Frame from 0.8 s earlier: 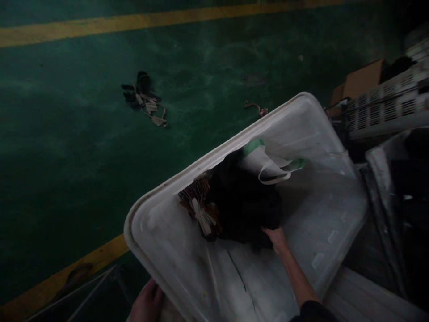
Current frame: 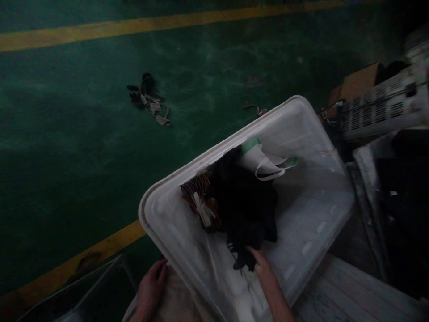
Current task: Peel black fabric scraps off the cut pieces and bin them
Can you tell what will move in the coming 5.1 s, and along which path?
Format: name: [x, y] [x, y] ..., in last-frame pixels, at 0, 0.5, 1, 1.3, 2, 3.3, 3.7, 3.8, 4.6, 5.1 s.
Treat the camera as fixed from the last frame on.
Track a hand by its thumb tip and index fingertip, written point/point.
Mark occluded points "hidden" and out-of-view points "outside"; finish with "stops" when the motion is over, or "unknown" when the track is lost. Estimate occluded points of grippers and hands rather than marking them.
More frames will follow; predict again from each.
bundle of black fabric pieces: [245, 240] [245, 250] [242, 257] [216, 239] hidden hidden hidden hidden hidden hidden
left hand: [166, 266]/[168, 263] [164, 269]/[167, 265] [156, 280]/[161, 273] [137, 312]/[148, 297] unknown
right hand: [247, 248]/[246, 247] [250, 257]/[246, 248] [253, 271]/[245, 251] [205, 255]/[205, 233] unknown

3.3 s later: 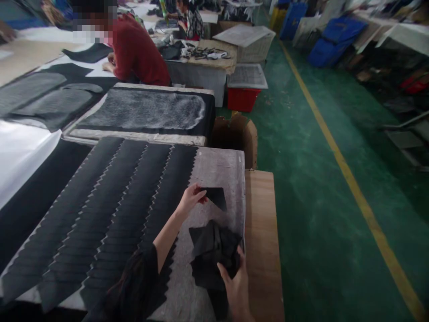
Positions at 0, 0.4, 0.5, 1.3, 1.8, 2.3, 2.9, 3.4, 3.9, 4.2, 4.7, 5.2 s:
black triangular fabric piece: [215, 196] [215, 198] [216, 198] [217, 190] [210, 156] [210, 151] stops
bundle of black fabric pieces: [216, 259] [217, 256] [218, 256] [207, 233] stops
left hand: [208, 191]/[204, 192] [205, 198]/[204, 193] [205, 198]/[204, 194] [209, 188]/[209, 191] [204, 152]/[202, 158] [204, 149]/[203, 153] [205, 153]/[205, 155] [206, 157]/[210, 156] [203, 160]/[207, 152] stops
right hand: [224, 261]/[236, 246] [230, 259]/[243, 238] [235, 257]/[245, 237] [226, 191]/[223, 191] [219, 154]/[218, 157] [218, 149]/[217, 150] stops

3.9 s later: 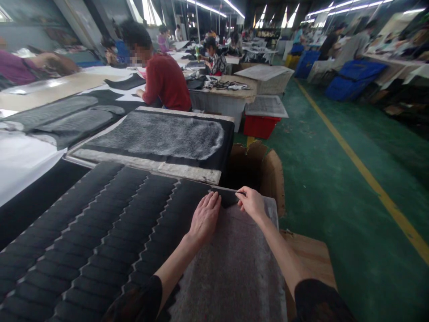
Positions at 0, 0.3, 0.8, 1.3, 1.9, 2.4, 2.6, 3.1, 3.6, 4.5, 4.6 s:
left hand: [215, 209]/[221, 197] [216, 209]/[222, 197] [214, 209]/[221, 197] [215, 209]/[221, 197] [216, 209]/[222, 197] [217, 209]/[223, 197] [217, 209]/[223, 197] [217, 210]/[222, 197] [217, 209]/[223, 198] [198, 279]/[206, 273] [201, 295]/[207, 289]
right hand: [237, 194]/[237, 196] [238, 193]/[238, 196] [238, 194]/[239, 196] [239, 193]/[239, 195] [238, 191]/[239, 193] [240, 192]/[240, 195] [240, 193]/[240, 195] [242, 194]/[248, 195] [276, 212]/[276, 214] outside outside

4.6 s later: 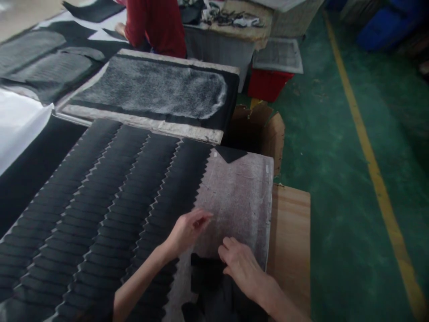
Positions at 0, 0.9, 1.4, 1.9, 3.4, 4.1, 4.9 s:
black triangular fabric piece: [208, 267] [228, 161] stops
left hand: [208, 222]/[213, 219] [215, 158]/[211, 156] [214, 162]/[214, 160] [217, 166]/[224, 161] [218, 168]/[224, 160] [205, 164]/[211, 160] unknown
right hand: [226, 272]/[224, 263] [237, 154]/[240, 158] [235, 153]/[238, 155] [236, 153]/[238, 155] [242, 157]/[247, 153] [202, 276]/[203, 254] unknown

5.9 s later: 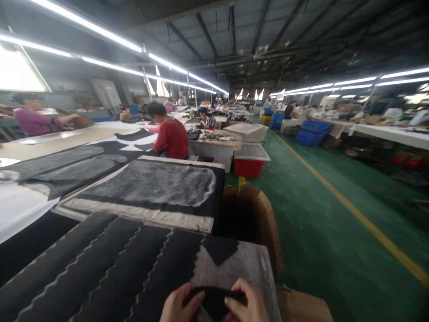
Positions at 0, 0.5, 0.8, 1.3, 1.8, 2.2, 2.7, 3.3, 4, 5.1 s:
black triangular fabric piece: [214, 301] [214, 266] [213, 257] [215, 256] [217, 257] [217, 257] [219, 258] [221, 255] [216, 259] [216, 259]
left hand: [208, 284]/[200, 299] [201, 260]/[199, 270] [201, 256]/[202, 255] [201, 259]/[203, 257] [207, 269]/[210, 257] [209, 271]/[210, 255] [208, 272]/[210, 255] [208, 272]/[213, 255] [200, 264]/[203, 254] outside
right hand: [225, 290]/[229, 295] [225, 262]/[225, 263] [225, 252]/[224, 253] [226, 251]/[225, 251] [226, 252]/[226, 252] [227, 251]/[227, 253] [232, 252]/[234, 259] [235, 254]/[237, 257] outside outside

